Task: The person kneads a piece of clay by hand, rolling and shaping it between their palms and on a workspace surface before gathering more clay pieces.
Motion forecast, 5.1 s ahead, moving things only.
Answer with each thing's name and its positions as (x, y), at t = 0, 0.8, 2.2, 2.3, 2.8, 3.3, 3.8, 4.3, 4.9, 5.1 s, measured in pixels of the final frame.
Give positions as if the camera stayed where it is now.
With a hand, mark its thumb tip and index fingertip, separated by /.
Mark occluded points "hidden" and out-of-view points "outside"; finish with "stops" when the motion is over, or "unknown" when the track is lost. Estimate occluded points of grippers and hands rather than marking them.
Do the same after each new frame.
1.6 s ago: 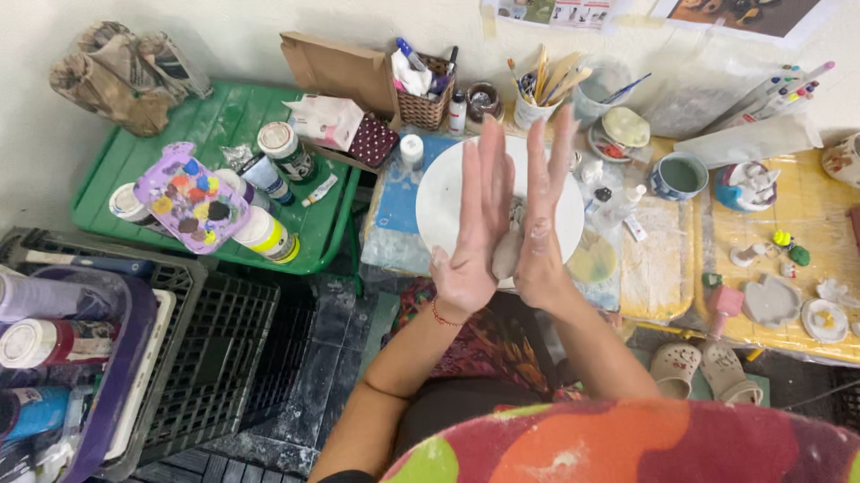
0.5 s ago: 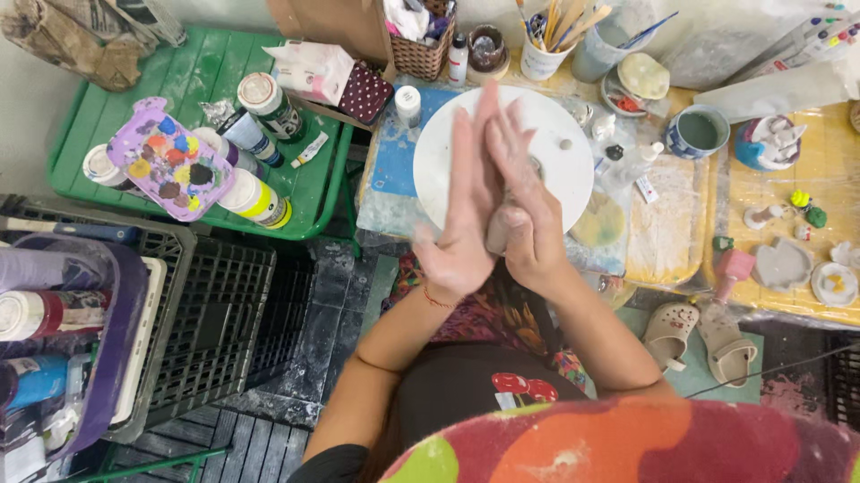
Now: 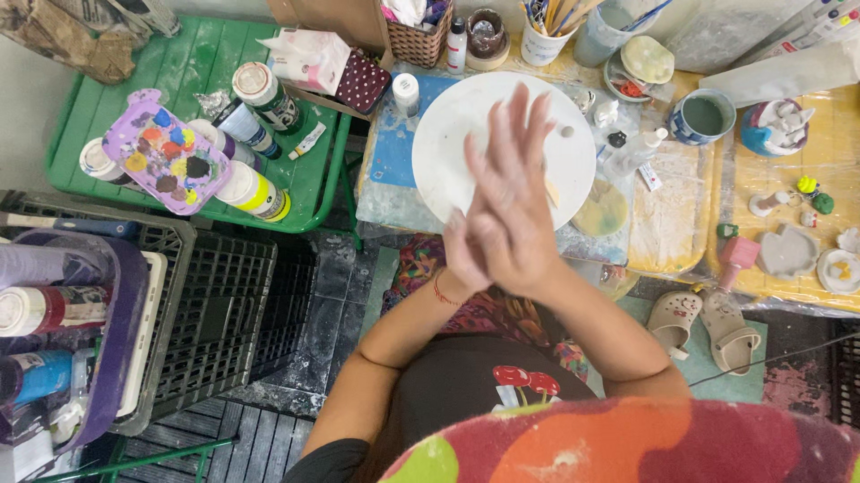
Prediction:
gray clay ball: (510, 225) (527, 221) (567, 228) (566, 231) (573, 246) (552, 266) (563, 272) (573, 278) (553, 247) (563, 251)
left hand: (464, 211)/(500, 131) (461, 239)/(505, 138) (474, 233)/(544, 157) (500, 252)/(579, 185) (591, 303)/(601, 216) (574, 306)/(603, 286) (582, 318)/(620, 312) (579, 278)/(631, 313) (578, 282)/(570, 194) (560, 291)/(571, 185)
right hand: (475, 205)/(470, 138) (499, 243)/(531, 123) (688, 195)/(683, 90) (691, 200)/(656, 105) (713, 194)/(632, 151) (625, 209)/(551, 212) (627, 264)/(549, 258) (637, 291)/(572, 269) (665, 250)/(615, 212) (606, 244)/(575, 147)

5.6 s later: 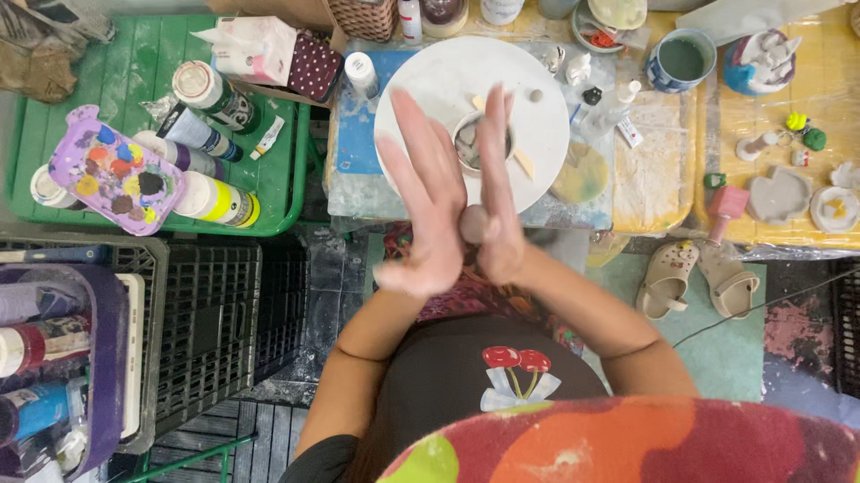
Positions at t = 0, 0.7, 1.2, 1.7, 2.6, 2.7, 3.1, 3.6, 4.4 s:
gray clay ball: (474, 224) (494, 211) (509, 201) (516, 193) (505, 207) (504, 208) (500, 214) (535, 220) (531, 230)
left hand: (372, 266)/(440, 118) (419, 210)/(457, 98) (382, 242)/(439, 109) (429, 195)/(486, 89) (509, 200)/(494, 100) (454, 200)/(484, 102) (473, 194)/(473, 95) (512, 226)/(515, 115) (507, 238)/(514, 126)
right hand: (484, 222)/(473, 129) (455, 237)/(504, 114) (503, 195)/(558, 74) (499, 164)/(566, 91) (445, 255)/(469, 176) (486, 229)/(502, 110) (495, 256)/(611, 148) (545, 287)/(654, 205) (511, 223)/(539, 140)

